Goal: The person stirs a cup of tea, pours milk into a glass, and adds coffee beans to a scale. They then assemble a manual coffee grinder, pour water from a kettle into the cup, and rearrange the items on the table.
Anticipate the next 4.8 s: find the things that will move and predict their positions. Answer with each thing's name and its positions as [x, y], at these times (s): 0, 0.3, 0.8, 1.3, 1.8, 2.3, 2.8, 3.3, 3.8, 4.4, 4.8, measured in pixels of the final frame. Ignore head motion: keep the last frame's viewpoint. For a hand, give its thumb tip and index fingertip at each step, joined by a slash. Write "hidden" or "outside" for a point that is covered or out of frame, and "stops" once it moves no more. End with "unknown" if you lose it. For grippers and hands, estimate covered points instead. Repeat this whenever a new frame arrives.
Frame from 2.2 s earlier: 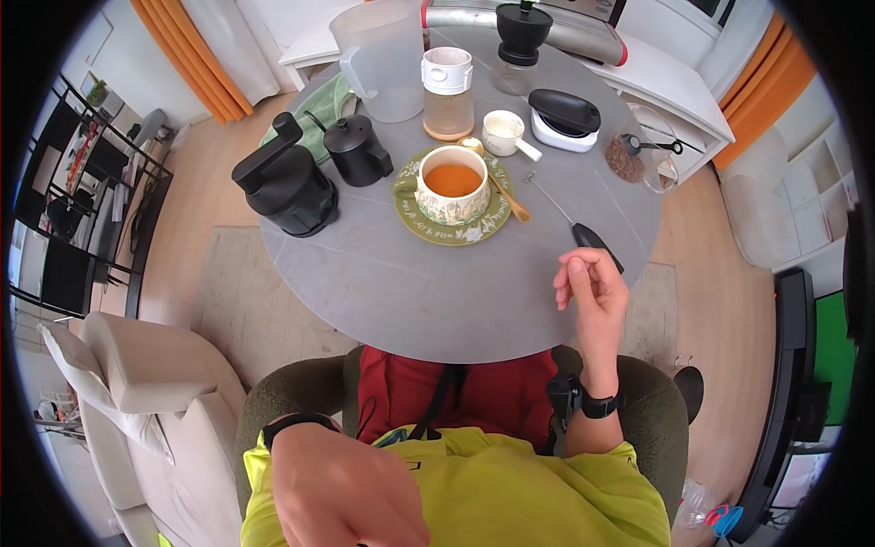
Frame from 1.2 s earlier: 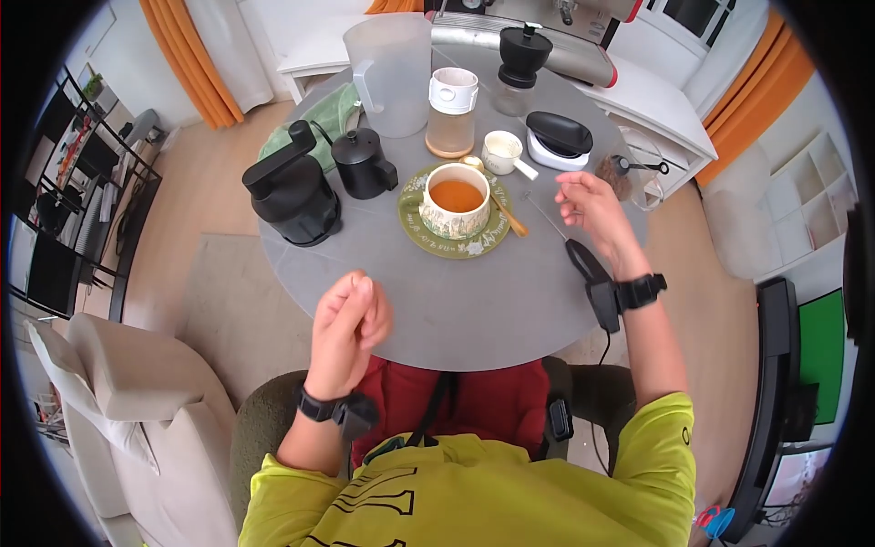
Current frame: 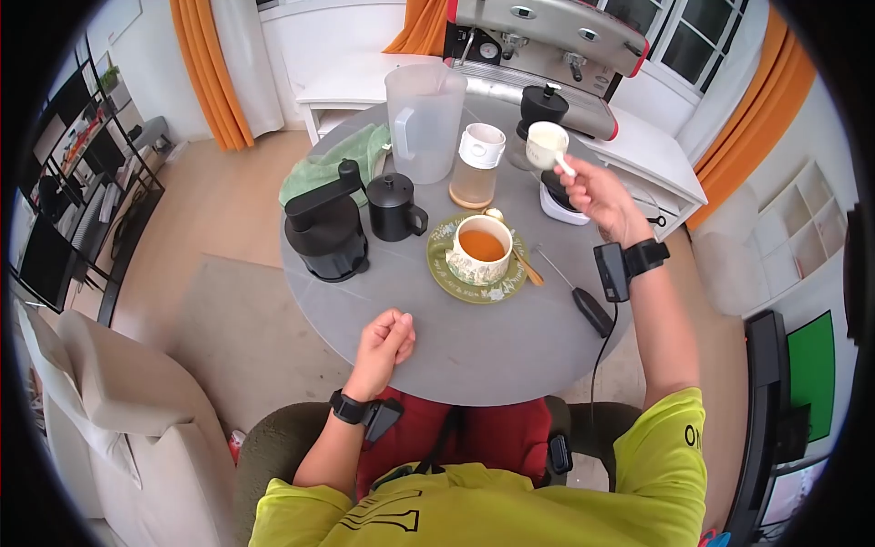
small white milk pitcher with side handle: [545, 144] [528, 111] [508, 113] [503, 109] [506, 109] [547, 160] [530, 203] [528, 201] [526, 201] stops
left hand: [407, 315]/[408, 337] [404, 315]/[405, 337] [385, 305]/[389, 328] stops
right hand: [565, 158]/[556, 173] [543, 127]/[543, 142] [521, 130]/[532, 137] [520, 134]/[532, 133] [523, 137]/[533, 134] [560, 171]/[552, 187] [544, 211]/[537, 227] [541, 212]/[535, 231] [544, 189]/[553, 214] [544, 226]/[550, 218] [544, 223]/[548, 216]

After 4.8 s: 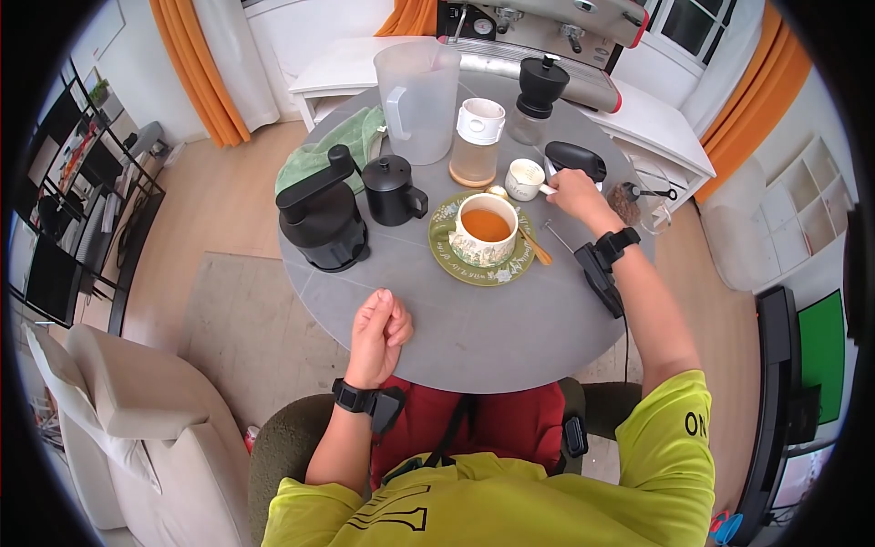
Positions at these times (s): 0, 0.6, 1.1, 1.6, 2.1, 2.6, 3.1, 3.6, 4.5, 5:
white ceramic filter cup: [480, 122] [481, 122] [479, 120] [476, 114] [533, 107] [543, 156] [538, 161] [522, 164] stops
clear drinking glass: [473, 160] [473, 160] [473, 160] [473, 160] [473, 160] [473, 160] [473, 160] [473, 160] [473, 151] [480, 135]
right hand: [550, 199]/[554, 192] [479, 129]/[496, 89] [473, 124]/[484, 90] [473, 114]/[487, 77] [527, 108]/[547, 70] [534, 163]/[548, 118] [529, 170]/[541, 126] [518, 154]/[528, 101] [476, 162]/[467, 108] [479, 141]/[483, 83]

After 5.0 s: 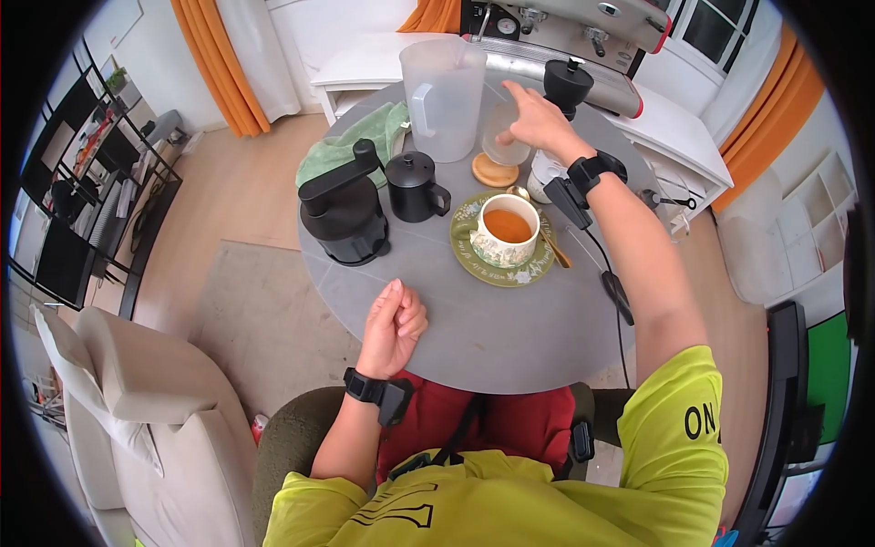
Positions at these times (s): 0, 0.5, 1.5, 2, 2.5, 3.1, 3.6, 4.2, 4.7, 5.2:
white ceramic filter cup: [545, 167] [545, 167] [545, 167] [545, 167] [545, 167] [545, 167] [545, 167] [560, 162] [523, 107] [504, 122]
clear drinking glass: [505, 135] [500, 147] [501, 139] [500, 148] [496, 154] stops
right hand: [503, 141]/[509, 84] [498, 143]/[511, 86] [496, 145]/[510, 84] [497, 152]/[511, 95] [492, 159]/[503, 100] [488, 154]/[502, 100] [559, 159]/[574, 120] [552, 171]/[565, 127] [516, 110]/[536, 67] [498, 129]/[517, 86]

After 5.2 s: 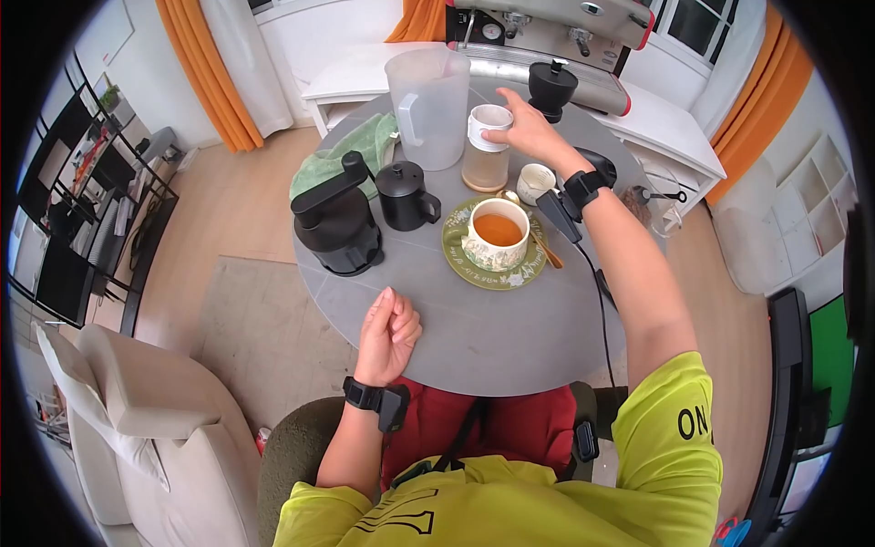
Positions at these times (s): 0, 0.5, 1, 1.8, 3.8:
small white milk pitcher with side handle: [535, 183] [535, 183] [541, 186] [543, 163] [496, 87]
right hand: [484, 134]/[501, 90] [550, 134]/[564, 119] [557, 194]/[562, 206] [562, 169]/[562, 183] [518, 108]/[530, 103]

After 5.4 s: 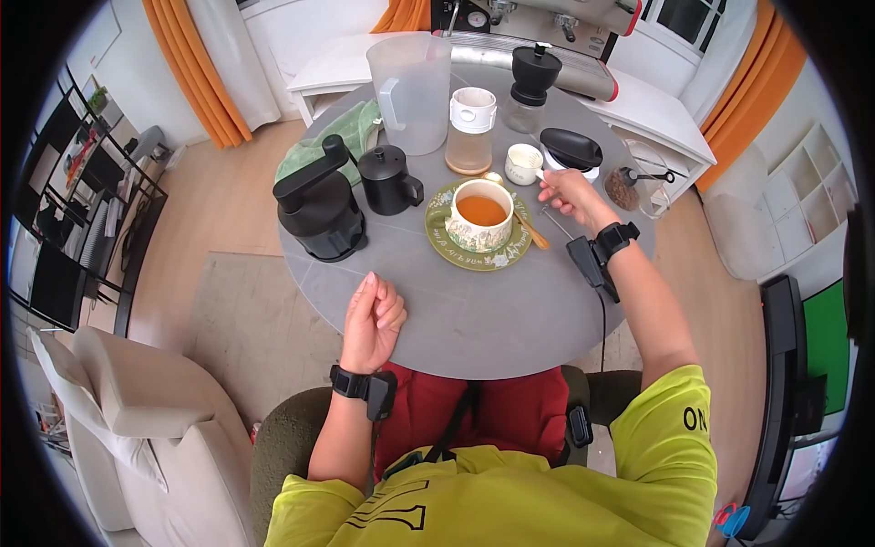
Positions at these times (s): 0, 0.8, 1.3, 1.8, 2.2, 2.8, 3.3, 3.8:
white ceramic filter cup: [473, 111] [470, 111] [466, 95] [507, 100] [531, 141] [529, 144] [508, 141] [508, 141]
right hand: [545, 173]/[543, 188] [463, 117]/[483, 78] [461, 102]/[480, 58] [505, 106]/[527, 63] [527, 148]/[546, 106] [524, 151]/[541, 104] [471, 149]/[465, 90] [469, 148]/[464, 93]

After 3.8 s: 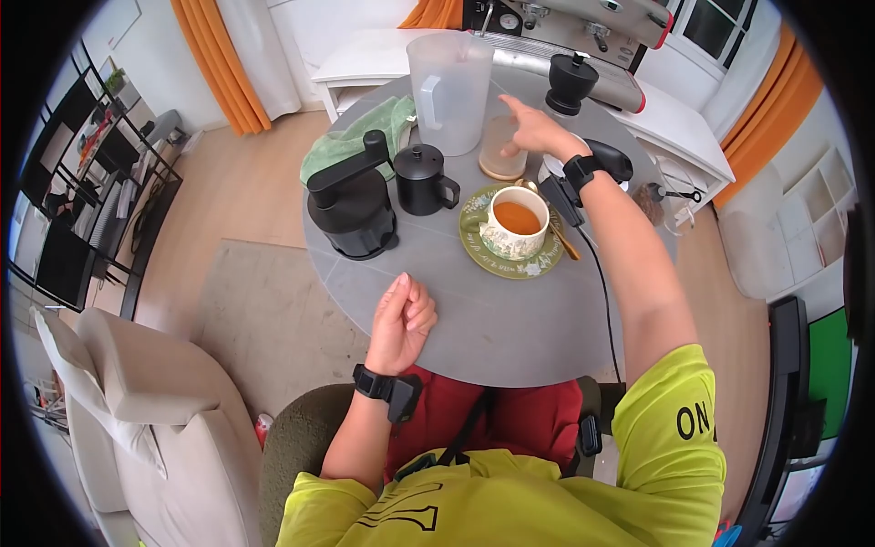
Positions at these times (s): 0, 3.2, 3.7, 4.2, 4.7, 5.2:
white ceramic filter cup: [558, 160] [558, 160] [558, 160] [558, 160] [579, 158] [545, 103]
right hand: [506, 153]/[502, 96] [502, 145]/[515, 92] [497, 149]/[511, 97] [566, 133]/[579, 96] [561, 161]/[571, 116] [523, 105]/[540, 59]

